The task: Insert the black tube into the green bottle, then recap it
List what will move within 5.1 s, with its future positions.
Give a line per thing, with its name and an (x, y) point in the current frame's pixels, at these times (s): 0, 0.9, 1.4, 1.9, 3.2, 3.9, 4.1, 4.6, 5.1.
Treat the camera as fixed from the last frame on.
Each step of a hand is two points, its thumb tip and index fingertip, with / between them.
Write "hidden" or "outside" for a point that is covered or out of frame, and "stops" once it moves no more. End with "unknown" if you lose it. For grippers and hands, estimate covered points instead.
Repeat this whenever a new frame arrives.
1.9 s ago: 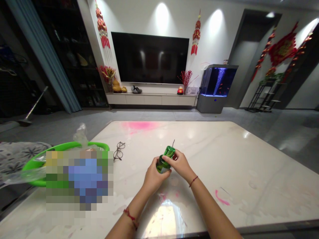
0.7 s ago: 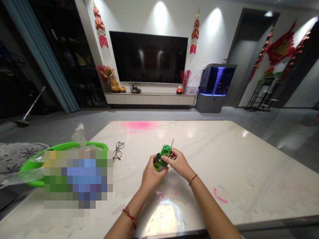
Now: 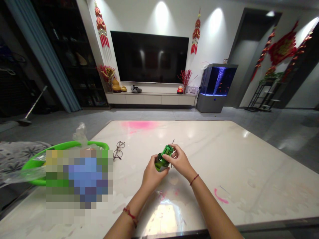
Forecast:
shiny green cap: (168, 151) (167, 152) (172, 154) (170, 153) (175, 152) (177, 151) stops
right hand: (164, 156)/(168, 146) (168, 157)/(168, 148) (164, 156)/(168, 148) (165, 156)/(169, 147) (168, 152)/(171, 146) (170, 151)/(173, 147) stops

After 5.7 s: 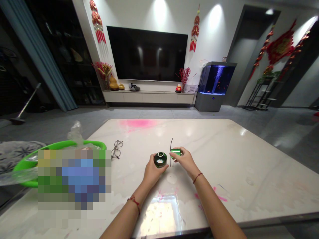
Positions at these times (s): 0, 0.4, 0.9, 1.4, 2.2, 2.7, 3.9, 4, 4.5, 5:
shiny green cap: (176, 153) (179, 154) (183, 157) (178, 160) (176, 160) (180, 164) (175, 163) (175, 163) (182, 161) (185, 162)
left hand: (167, 165)/(160, 156) (167, 165)/(160, 156) (167, 166)/(157, 153) (174, 168)/(170, 156) (171, 166)/(171, 156) (172, 168)/(177, 162) (170, 164)/(172, 163) (170, 165)/(171, 164) (171, 167)/(172, 167) (171, 167)/(173, 167)
right hand: (171, 153)/(173, 150) (172, 157)/(176, 152) (176, 159)/(179, 154) (175, 157)/(176, 155) (180, 156)/(179, 151) (178, 166)/(176, 155) (174, 168)/(173, 157) (174, 168)/(172, 157) (180, 163)/(180, 157) (183, 164)/(183, 157)

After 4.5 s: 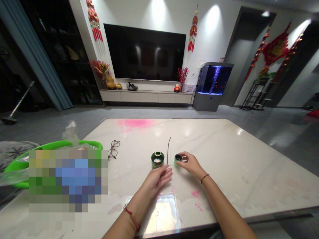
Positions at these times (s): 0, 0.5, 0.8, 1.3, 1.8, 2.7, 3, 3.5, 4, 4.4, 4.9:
shiny green cap: (178, 160) (182, 161) (185, 160) stops
short thin white stick: (170, 158) (170, 158) (170, 158) (170, 158) (170, 158) hidden hidden (174, 156) (174, 150) (174, 146) (166, 148)
left hand: (168, 166)/(169, 166) (168, 166)/(170, 166) (167, 168)/(168, 171) (158, 172)/(153, 169) (162, 165)/(155, 153) (162, 163)/(155, 153) (161, 161)/(153, 152) (163, 162)/(154, 154) (166, 165)/(155, 153) (160, 166)/(157, 153) (159, 164)/(159, 153)
right hand: (177, 163)/(177, 156) (180, 163)/(180, 157) (184, 161)/(183, 155) (184, 163)/(184, 153) (174, 162)/(171, 159) (172, 162)/(170, 163) (174, 163)/(171, 163) (178, 152)/(177, 148) (178, 142)/(179, 141) (182, 139)/(184, 138) (169, 143)/(170, 142)

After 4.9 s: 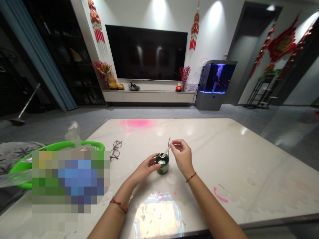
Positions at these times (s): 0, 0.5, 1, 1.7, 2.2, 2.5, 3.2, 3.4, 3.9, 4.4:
long thin black tube: (168, 150) (168, 150) (168, 150) (168, 150) (168, 150) (168, 150) (170, 152) (169, 152) (163, 157) (160, 146)
left hand: (162, 164)/(161, 154) (162, 165)/(158, 152) (162, 165)/(158, 153) (162, 165)/(159, 154) (162, 165)/(159, 154) (162, 165)/(159, 154) (162, 165)/(159, 155) (162, 165)/(160, 155) (162, 165)/(160, 155) (152, 152)/(153, 151)
right hand: (171, 144)/(173, 143) (165, 152)/(165, 150) (165, 153)/(164, 152) (164, 153)/(163, 153) (166, 151)/(165, 150) (175, 148)/(173, 150) (172, 162)/(172, 164) (176, 163)/(173, 162) (176, 167)/(174, 163) (177, 161)/(175, 158)

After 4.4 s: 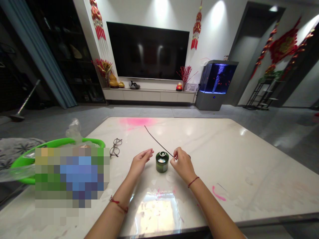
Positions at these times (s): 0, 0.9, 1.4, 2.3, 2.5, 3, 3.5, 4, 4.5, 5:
long thin black tube: (159, 144) (155, 149) (152, 150) (161, 147) (163, 148) (179, 139) (185, 140) (179, 141) (172, 145) (170, 145)
left hand: (151, 151)/(153, 149) (142, 146)/(141, 139) (140, 146)/(138, 143) (145, 152)/(144, 150) (147, 152)/(147, 151) (152, 153)/(150, 147) (162, 161)/(159, 151) stops
right hand: (176, 159)/(174, 157) (176, 160)/(173, 160) (176, 160)/(173, 160) (172, 151)/(171, 149) (173, 149)/(171, 147) (188, 140)/(188, 140) (192, 137)/(192, 138) (181, 139)/(181, 140) (172, 144)/(172, 144) (169, 147)/(169, 146)

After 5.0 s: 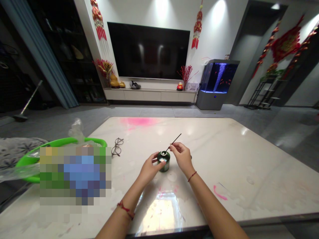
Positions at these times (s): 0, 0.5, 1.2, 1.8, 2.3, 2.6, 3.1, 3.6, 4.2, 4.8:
long thin black tube: (171, 144) (171, 144) (171, 144) (172, 144) (172, 144) (172, 143) (172, 144) (168, 140) stops
left hand: (165, 162)/(161, 153) (164, 167)/(161, 152) (161, 169)/(161, 153) (156, 169)/(161, 153) (157, 168)/(162, 155) (158, 161)/(162, 156) (154, 154)/(155, 154) (153, 154)/(154, 155) (152, 155)/(153, 156) (152, 154)/(155, 153)
right hand: (170, 146)/(170, 146) (171, 146)/(170, 145) (170, 146)/(170, 146) (169, 156)/(168, 150) (162, 167)/(166, 152) (158, 168)/(166, 152) (158, 163)/(166, 154) (159, 163)/(163, 152) (158, 162)/(167, 148) (158, 161)/(167, 152)

